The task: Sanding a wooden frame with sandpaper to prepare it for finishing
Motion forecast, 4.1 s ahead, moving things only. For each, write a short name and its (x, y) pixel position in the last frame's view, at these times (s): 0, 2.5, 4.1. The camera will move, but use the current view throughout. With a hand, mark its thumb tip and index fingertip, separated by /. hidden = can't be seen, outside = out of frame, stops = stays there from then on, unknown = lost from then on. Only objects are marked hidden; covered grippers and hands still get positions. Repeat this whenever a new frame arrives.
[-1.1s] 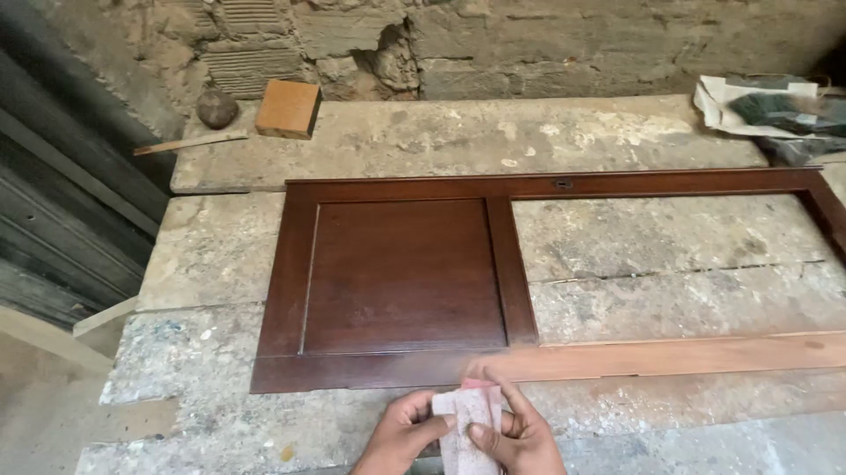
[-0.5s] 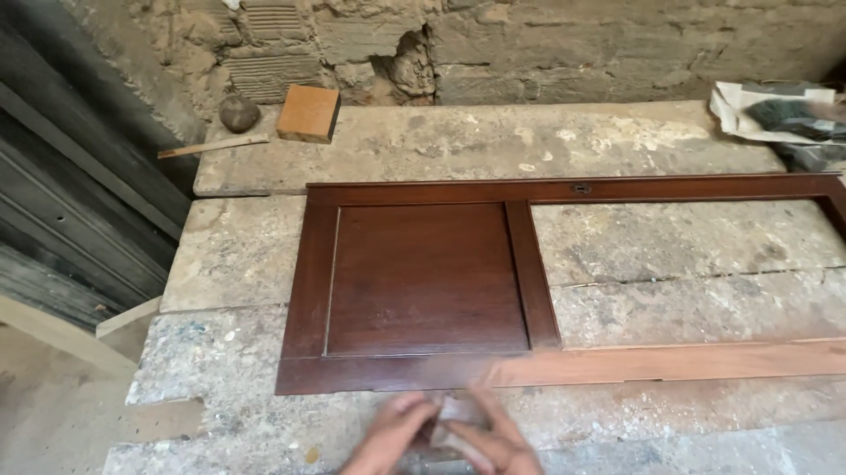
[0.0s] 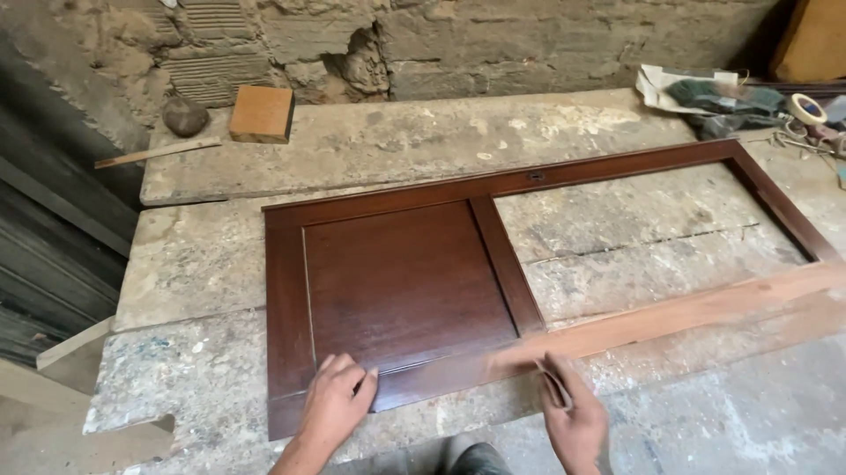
folded sandpaper: (553, 384) (520, 380) (466, 387)
left hand: (376, 372)/(358, 396) (350, 350)/(332, 360) (350, 350)/(331, 362)
right hand: (540, 382)/(545, 355) (525, 385)/(508, 362) (479, 397)/(466, 380)

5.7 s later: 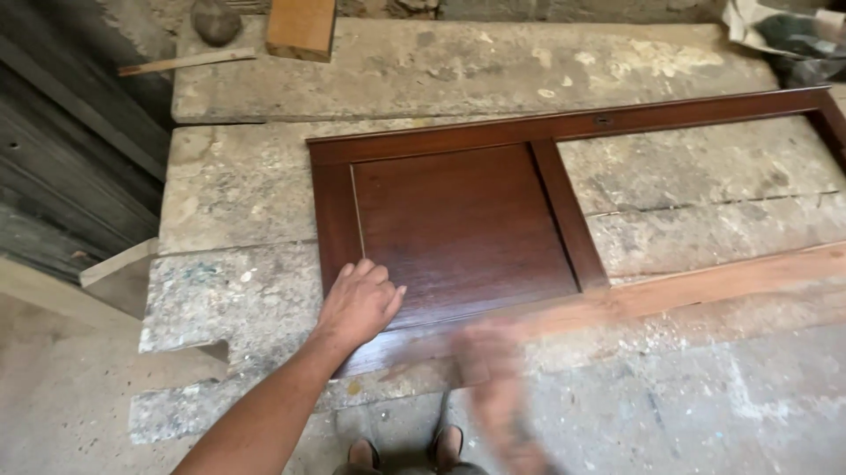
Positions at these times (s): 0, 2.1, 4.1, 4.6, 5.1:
folded sandpaper: (476, 340) (408, 354) (413, 334) (419, 340) (466, 410)
left hand: (403, 288)/(383, 296) (404, 285)/(382, 296) (406, 284)/(384, 295) (408, 285)/(383, 296) (440, 414)/(458, 410)
right hand: (485, 339)/(467, 329) (406, 355)/(403, 350) (406, 348)/(406, 332) (412, 357)/(408, 335) (468, 418)/(465, 394)

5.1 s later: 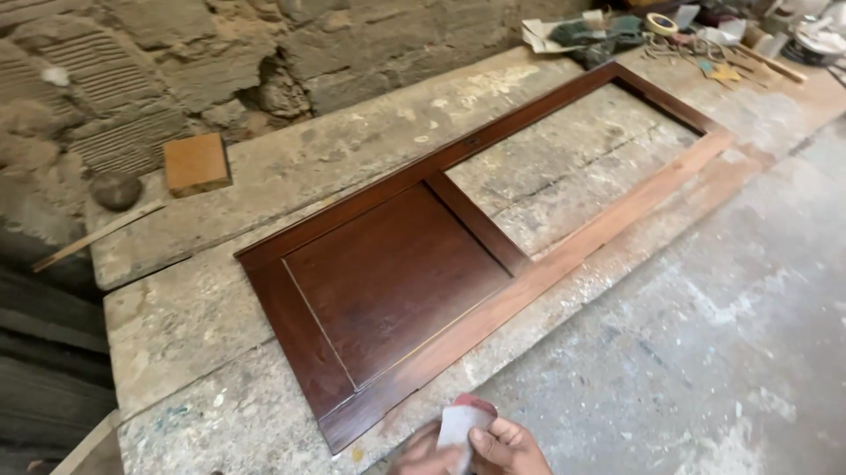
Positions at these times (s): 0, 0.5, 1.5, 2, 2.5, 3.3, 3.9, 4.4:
folded sandpaper: (463, 426) (457, 337) (490, 309) (490, 307) (495, 307) (510, 288) (482, 322) (506, 301)
left hand: (441, 440)/(454, 428) (447, 364)/(470, 339) (488, 344)/(508, 315) (494, 338)/(510, 316) (493, 337)/(512, 316) (525, 311)/(540, 289) (505, 342)/(513, 317) (524, 322)/(533, 298)
right hand: (468, 433)/(459, 414) (516, 316)/(504, 307) (561, 224)/(564, 220) stops

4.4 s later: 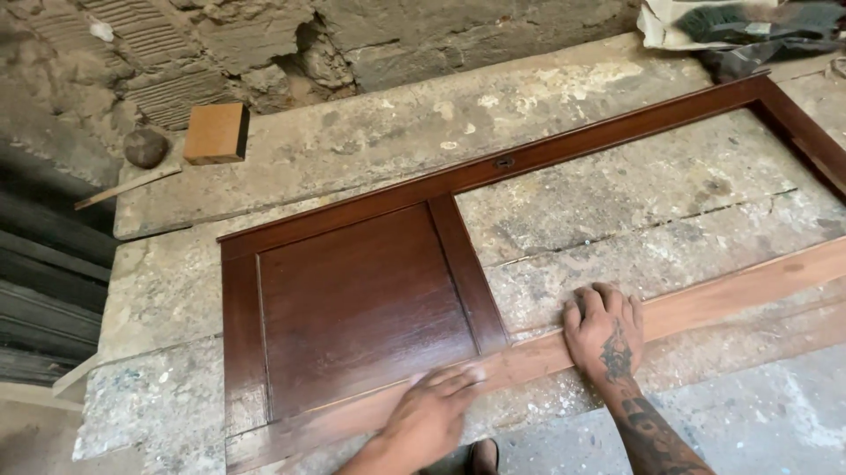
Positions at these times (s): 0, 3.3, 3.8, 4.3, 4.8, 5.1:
folded sandpaper: (452, 377) (415, 383) (313, 418) (333, 412) (338, 418) (337, 422)
left hand: (460, 411)/(485, 384) (453, 391)/(455, 375) (351, 436)/(354, 418) (363, 433)/(373, 408) (360, 438)/(372, 414) (368, 441)/(374, 417)
right hand: (572, 303)/(580, 290) (516, 355)/(515, 329) (523, 369)/(520, 328) (519, 353)/(523, 318) (520, 343)/(520, 308) (517, 344)/(520, 309)

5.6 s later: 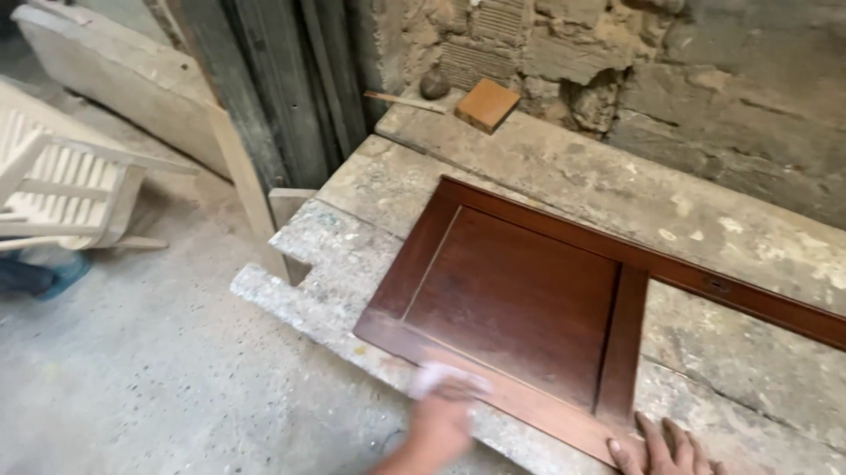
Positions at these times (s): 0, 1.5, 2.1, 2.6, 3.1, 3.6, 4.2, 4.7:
folded sandpaper: (447, 383) (481, 400) (393, 350) (375, 347) (367, 338) (376, 347) (445, 386) (387, 356)
left hand: (459, 419)/(480, 407) (481, 438)/(502, 429) (407, 387)/(428, 371) (394, 377)/(415, 371) (392, 359)/(409, 356) (399, 381)/(408, 366) (453, 415)/(466, 412) (397, 381)/(419, 372)

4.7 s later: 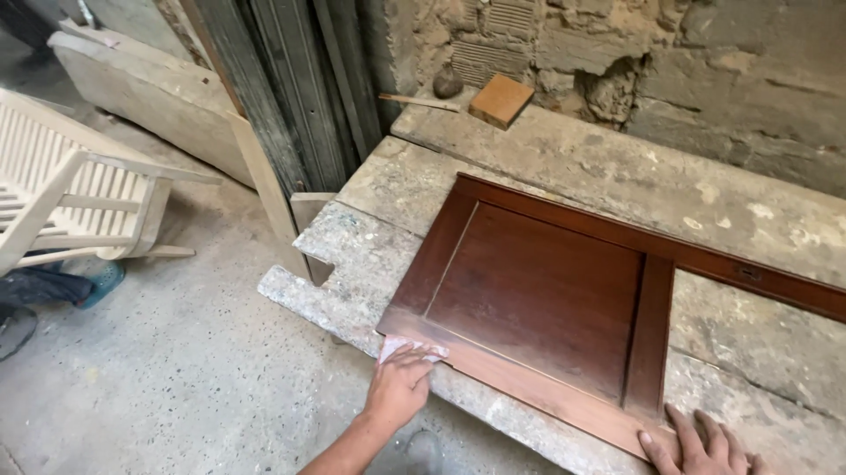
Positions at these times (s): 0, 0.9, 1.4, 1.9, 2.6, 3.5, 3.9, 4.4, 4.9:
folded sandpaper: (408, 350) (387, 334) (375, 324) (392, 334) (507, 394) (365, 329) (474, 368) (518, 384) (494, 372)
left hand: (419, 373)/(441, 365) (411, 354)/(416, 338) (402, 346)/(414, 342) (411, 362)/(429, 346) (511, 426)/(532, 406) (388, 346)/(400, 333) (468, 409)/(507, 385) (511, 417)/(546, 401) (493, 394)/(521, 384)

